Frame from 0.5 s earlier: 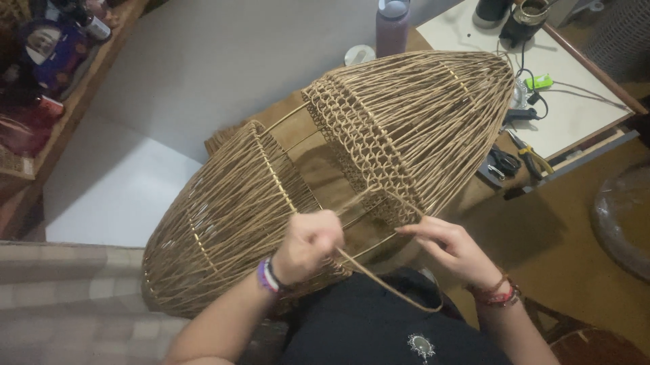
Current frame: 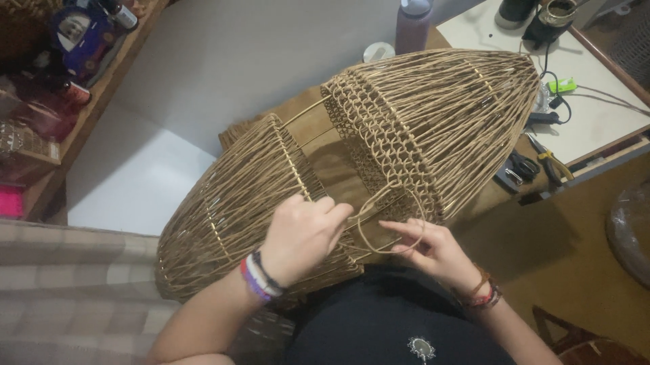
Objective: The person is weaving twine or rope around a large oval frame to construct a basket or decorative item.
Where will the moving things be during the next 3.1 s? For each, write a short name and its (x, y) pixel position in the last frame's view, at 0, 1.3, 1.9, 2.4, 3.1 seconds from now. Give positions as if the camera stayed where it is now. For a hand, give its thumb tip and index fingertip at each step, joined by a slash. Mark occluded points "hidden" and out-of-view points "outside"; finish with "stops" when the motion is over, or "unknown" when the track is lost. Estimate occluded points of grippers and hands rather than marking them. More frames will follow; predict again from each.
tan twine strand: (374, 247) (385, 212) (389, 195) (385, 192) (391, 199)
left hand: (343, 224)/(347, 213) (373, 204)/(363, 191) (356, 192)/(360, 194) (359, 195)/(359, 194) (371, 210)/(378, 206)
right hand: (392, 248)/(383, 224) (419, 217)/(409, 206) (402, 209)/(396, 202) (411, 199)/(398, 199) (402, 198)/(394, 202)

